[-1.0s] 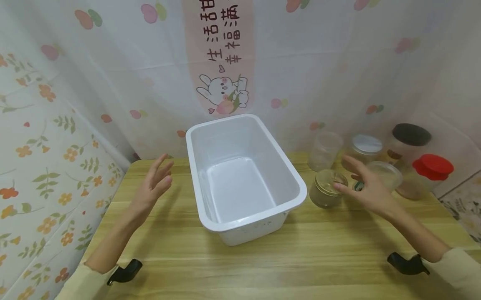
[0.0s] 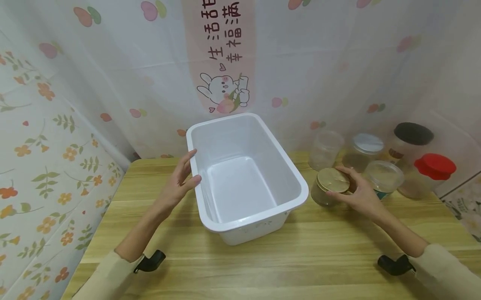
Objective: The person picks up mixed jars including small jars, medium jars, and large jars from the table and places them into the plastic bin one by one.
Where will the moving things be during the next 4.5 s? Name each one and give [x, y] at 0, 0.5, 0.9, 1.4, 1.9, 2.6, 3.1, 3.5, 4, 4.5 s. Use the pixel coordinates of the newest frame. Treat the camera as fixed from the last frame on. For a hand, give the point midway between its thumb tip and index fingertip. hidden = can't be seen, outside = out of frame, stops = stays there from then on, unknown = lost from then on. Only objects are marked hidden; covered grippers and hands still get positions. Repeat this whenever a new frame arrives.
small clear jar with gold lid: [329, 187] [327, 184] [327, 178] [326, 171] [322, 156] [312, 139] [304, 136] [299, 130] [289, 125] [277, 123]
right hand: [335, 181] [334, 178] [333, 171] [331, 164] [324, 151] [312, 135] [304, 131] [298, 126] [285, 121] [273, 121]

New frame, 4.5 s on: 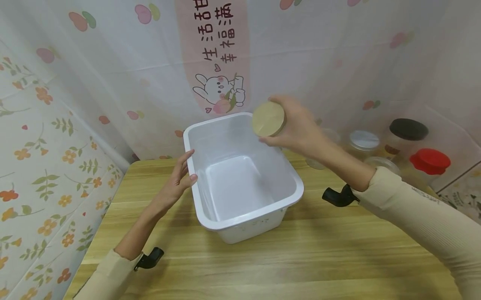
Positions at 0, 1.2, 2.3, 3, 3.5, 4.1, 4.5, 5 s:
small clear jar with gold lid: [269, 122] [250, 181] stops
right hand: [267, 120] [269, 129] [313, 149] [317, 159] [321, 162] [335, 160] [344, 156] [358, 154]

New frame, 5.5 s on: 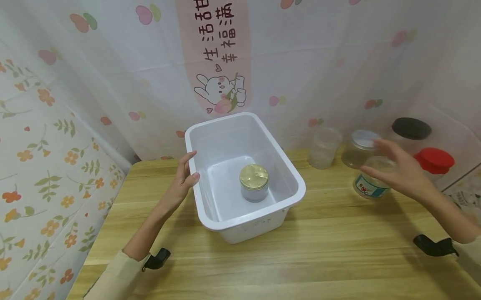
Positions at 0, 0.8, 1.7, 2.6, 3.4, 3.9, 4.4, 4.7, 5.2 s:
clear jar with teal label: [377, 178] [377, 178] [377, 177] [369, 174] [361, 174] [355, 173] [350, 171] [346, 170] [340, 166]
right hand: [374, 156] [385, 162] [388, 171] [379, 168] [369, 167] [362, 166] [355, 163] [351, 162] [343, 159]

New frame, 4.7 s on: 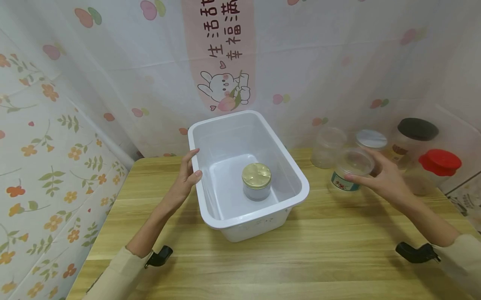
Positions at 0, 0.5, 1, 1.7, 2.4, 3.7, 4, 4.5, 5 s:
clear jar with teal label: [351, 170] [345, 167] [339, 164] [333, 159] [329, 152] [316, 138] [315, 136] [310, 130] [305, 126]
right hand: [355, 162] [348, 159] [344, 156] [339, 151] [332, 144] [317, 130] [315, 127] [310, 121] [304, 116]

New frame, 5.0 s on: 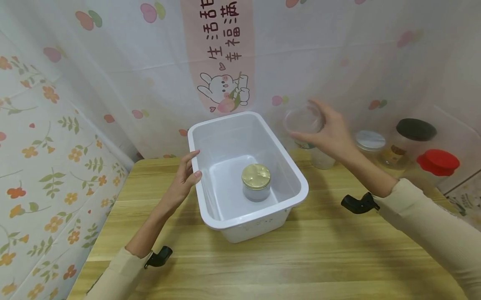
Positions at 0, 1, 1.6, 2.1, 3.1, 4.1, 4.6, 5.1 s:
clear jar with teal label: [304, 127] [293, 120] [284, 119] [277, 115] [252, 124] [226, 165] stops
right hand: [303, 117] [292, 110] [282, 110] [273, 108] [249, 119] [264, 122] [285, 127] [303, 140]

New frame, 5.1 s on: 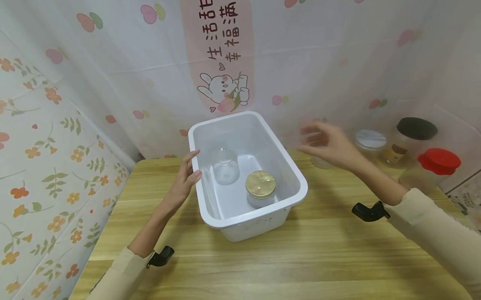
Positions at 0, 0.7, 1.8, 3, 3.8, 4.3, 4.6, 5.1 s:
right hand: [303, 140] [322, 148] [337, 148] [346, 147] [346, 145] [356, 142] [364, 141] [368, 140]

